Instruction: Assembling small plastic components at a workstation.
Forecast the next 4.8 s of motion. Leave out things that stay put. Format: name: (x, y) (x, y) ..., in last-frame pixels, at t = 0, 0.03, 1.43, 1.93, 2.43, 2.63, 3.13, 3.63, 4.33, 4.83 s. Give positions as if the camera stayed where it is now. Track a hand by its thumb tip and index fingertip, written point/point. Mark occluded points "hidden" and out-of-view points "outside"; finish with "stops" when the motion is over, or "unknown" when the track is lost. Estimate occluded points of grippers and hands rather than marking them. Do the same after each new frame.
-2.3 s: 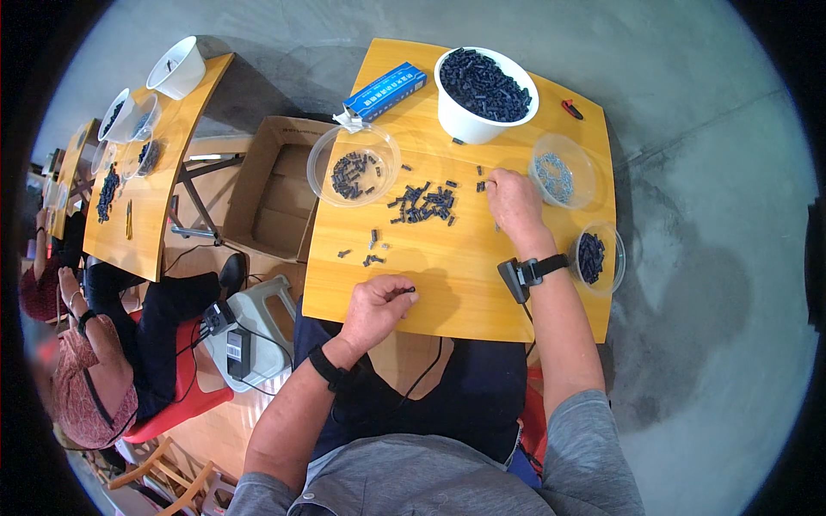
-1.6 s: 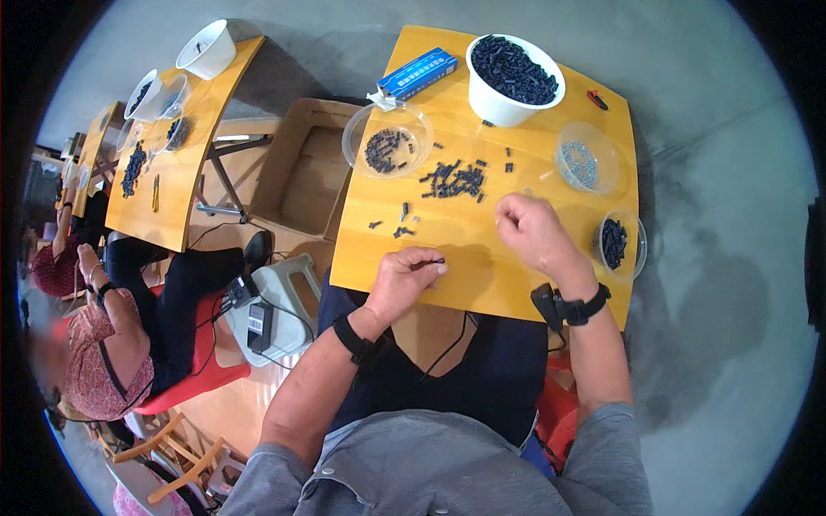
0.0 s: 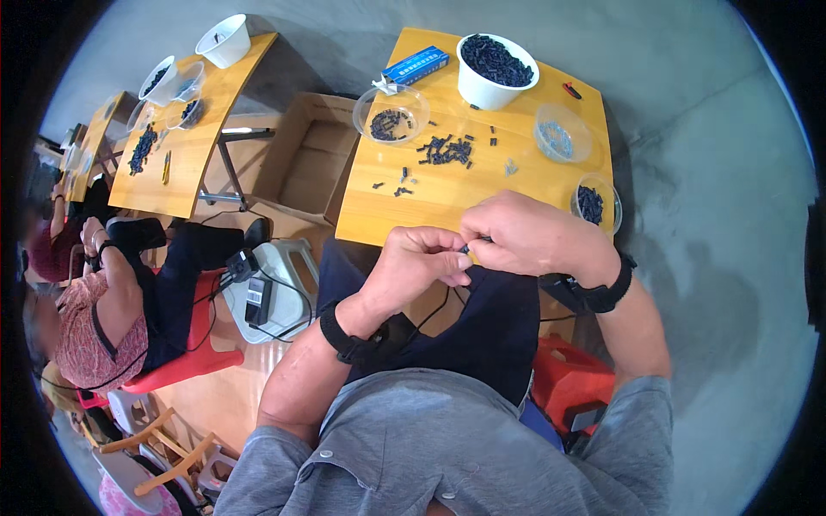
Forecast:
black plastic tube housing: (462, 250) (463, 250) (473, 267) (475, 277) (477, 262) (477, 261) (472, 244) (476, 254) (484, 261) (488, 268)
left hand: (466, 255)/(470, 253) (466, 258)/(471, 255) (475, 275)/(479, 275) (478, 281)/(482, 280) (480, 272)/(483, 268) (480, 270)/(484, 266) (470, 253)/(474, 243) (474, 265)/(481, 258) (476, 267)/(484, 261) (482, 274)/(489, 275)
right hand: (477, 249)/(481, 248) (478, 250)/(482, 249) (486, 274)/(487, 270) (488, 282)/(484, 277) (491, 269)/(488, 261) (491, 267)/(487, 261) (506, 235)/(498, 229) (505, 229)/(493, 225) (519, 253)/(508, 242) (512, 263)/(504, 254)

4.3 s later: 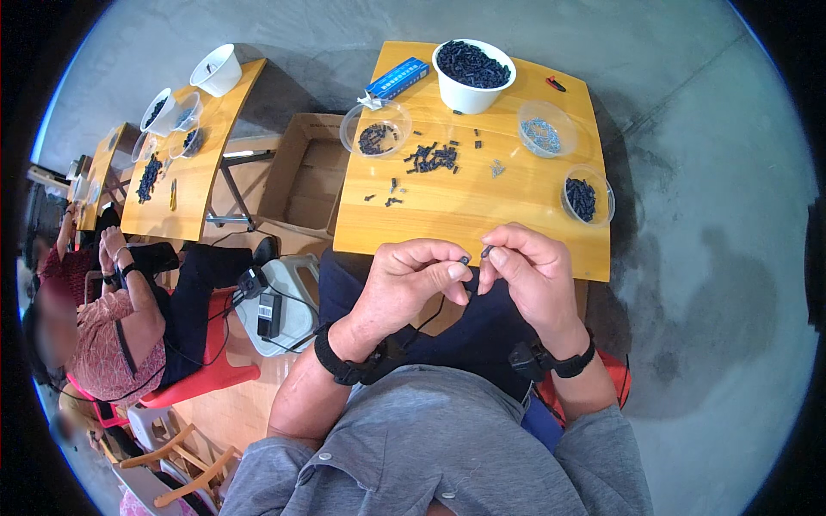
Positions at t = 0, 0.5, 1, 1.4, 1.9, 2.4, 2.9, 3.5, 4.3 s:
black plastic tube housing: (465, 261) (467, 267) (466, 263) (465, 256) (470, 250) (475, 244) (470, 244) stops
small black plastic plug: (487, 252) (476, 260) (470, 257) hidden hidden hidden hidden hidden hidden
left hand: (457, 266)/(465, 260) (461, 272)/(469, 274) (463, 269)/(471, 267) (466, 264)/(474, 262) (473, 255)/(482, 256) (474, 250)/(484, 244) (470, 250)/(478, 248) stops
right hand: (496, 250)/(485, 240) (487, 260)/(479, 251) (479, 257)/(474, 249) (477, 255)/(471, 246) (481, 251)/(472, 245) (486, 238)/(476, 236) (481, 243)/(469, 235) (478, 240)/(470, 236) (478, 234)/(468, 231)

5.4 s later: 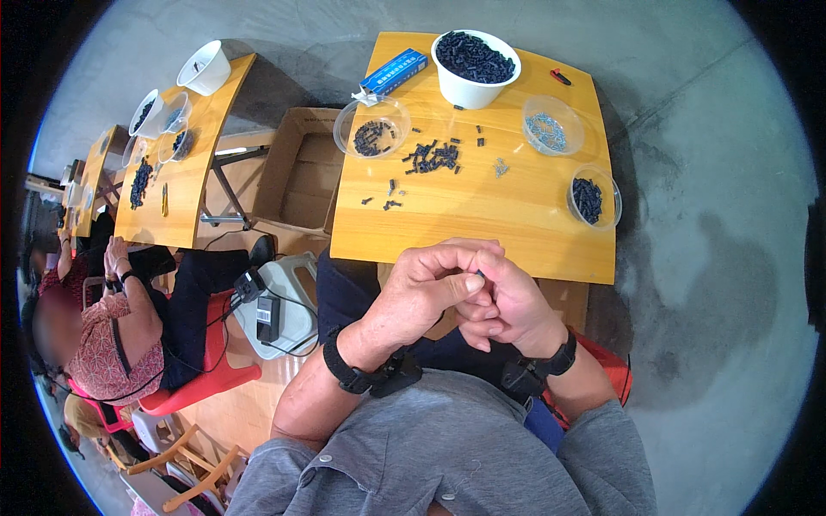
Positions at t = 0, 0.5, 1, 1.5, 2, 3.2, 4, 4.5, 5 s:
black plastic tube housing: hidden hidden hidden hidden hidden (462, 160) (442, 230) (428, 241) (426, 249)
left hand: (479, 281)/(492, 275) (473, 289)/(486, 259) (443, 250)/(444, 242) (427, 237)/(429, 234) (429, 237)/(431, 236) (428, 236)/(431, 232) (438, 239)/(442, 225) (428, 246)/(431, 245) (424, 253)/(425, 248)
right hand: (483, 242)/(439, 279) (484, 251)/(468, 281) (590, 183)/(600, 191) (495, 147)/(493, 141) (470, 153)/(466, 149) (465, 165)/(465, 162) (455, 231)/(444, 228) (500, 194)/(501, 194) (499, 183)/(498, 175)

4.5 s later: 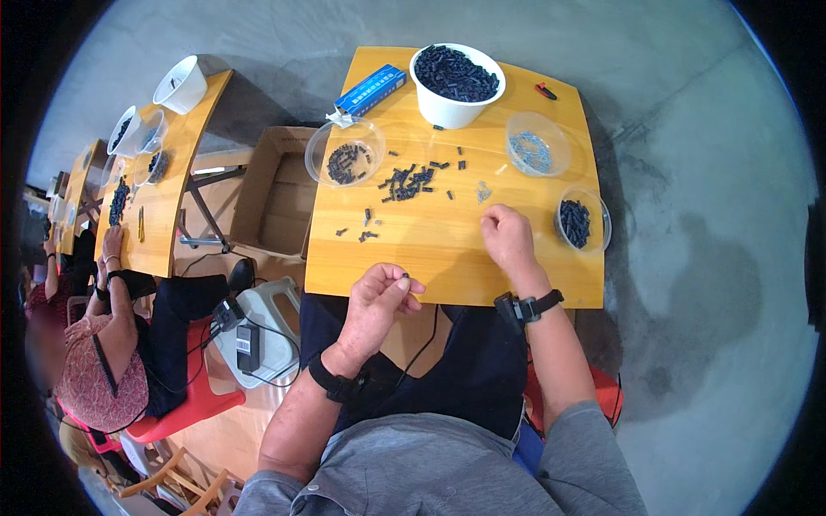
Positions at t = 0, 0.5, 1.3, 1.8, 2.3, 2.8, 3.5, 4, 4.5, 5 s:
black plastic tube housing: (405, 276) (404, 282) (408, 282) (408, 261) (415, 254) (415, 259) (428, 288) (433, 298) (431, 298) (435, 292)
tiny metal spring: hidden hidden hidden hidden hidden (450, 247) (431, 289) (437, 303) stops
left hand: (406, 281)/(409, 280) (403, 286)/(403, 280) (406, 286)/(408, 280) (407, 267)/(409, 261) (413, 259)/(416, 253) (407, 263)/(418, 261) (422, 292)/(435, 289) (432, 307)/(437, 300) (432, 305)/(435, 302) (432, 300)/(439, 295)
right hand: (482, 219)/(483, 219) (481, 208)/(480, 199) (469, 204)/(467, 190) (470, 209)/(469, 204) (475, 203)/(474, 204) (457, 237)/(451, 237) (443, 288)/(431, 285) (449, 301)/(439, 297) stops

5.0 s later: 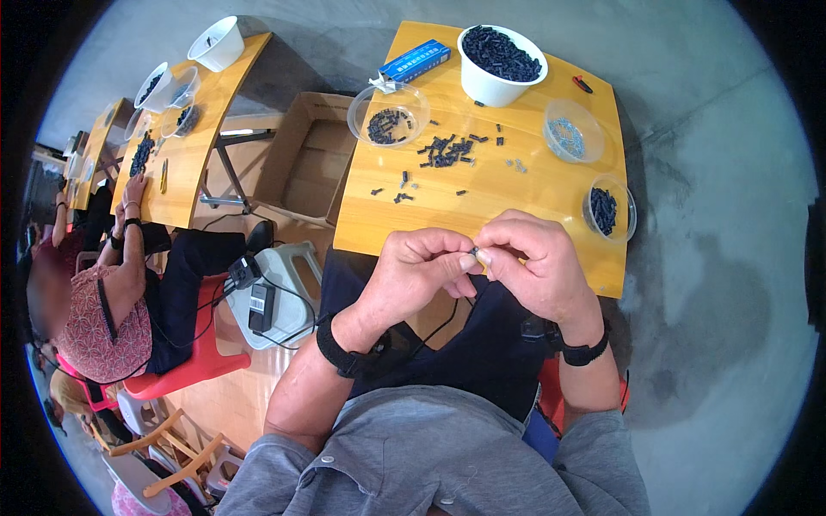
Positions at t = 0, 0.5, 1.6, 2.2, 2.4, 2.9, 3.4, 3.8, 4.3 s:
black plastic tube housing: (474, 252) (472, 254) (472, 251) (466, 269) (469, 267) (457, 249) (458, 251) (462, 256) (469, 269)
small black plastic plug: (461, 192) (461, 192) (461, 192) (461, 192) (461, 192) (471, 201) (483, 212) (497, 225) (479, 264)
left hand: (471, 259)/(477, 255) (467, 261)/(476, 258) (467, 256)/(475, 256) (464, 273)/(471, 274) (464, 273)/(469, 275) (454, 257)/(461, 254) (453, 256)/(460, 252) (458, 262)/(465, 258) (462, 275)/(471, 272)
right hand: (487, 255)/(483, 249) (483, 262)/(488, 254) (487, 252)/(484, 245) (478, 277)/(475, 267) (487, 258)/(481, 247) (463, 197)/(462, 191) (483, 193)/(480, 188) (504, 220)/(498, 214) (491, 264)/(483, 255)

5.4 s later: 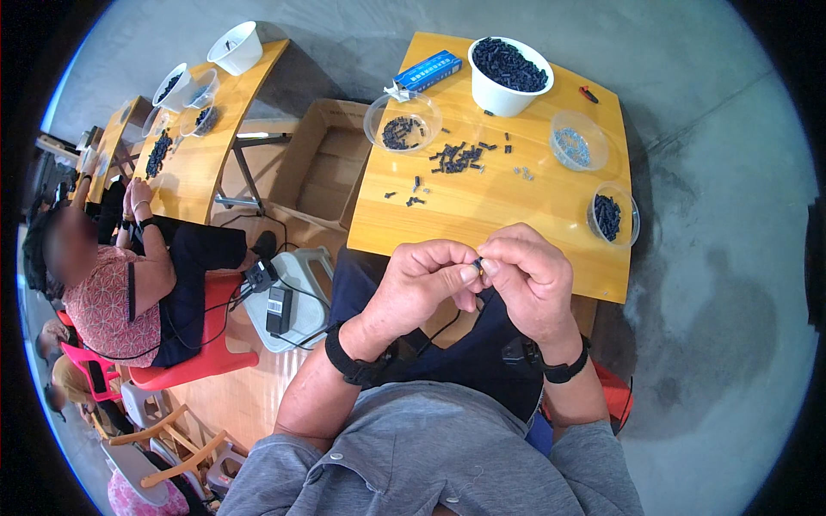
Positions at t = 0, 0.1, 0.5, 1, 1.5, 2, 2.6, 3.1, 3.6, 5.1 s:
black plastic tube housing: (478, 264) (477, 264) (479, 257) (493, 252) (498, 271) hidden hidden hidden hidden hidden
left hand: (473, 269)/(482, 270) (474, 269)/(483, 269) (477, 262)/(486, 262) (486, 259)/(494, 256) (494, 279)/(506, 279) (479, 287)/(494, 281) (458, 254)/(459, 239) (445, 236)/(447, 231) (445, 237)/(449, 233) (434, 238)/(432, 239)
right hand: (488, 261)/(485, 254) (487, 260)/(484, 254) (488, 254)/(483, 250) (535, 228)/(502, 250) (510, 240)/(496, 303) (478, 269)/(470, 296) (615, 202)/(623, 215) (496, 175)/(498, 173) (480, 169)/(483, 167) (435, 202)/(432, 198)

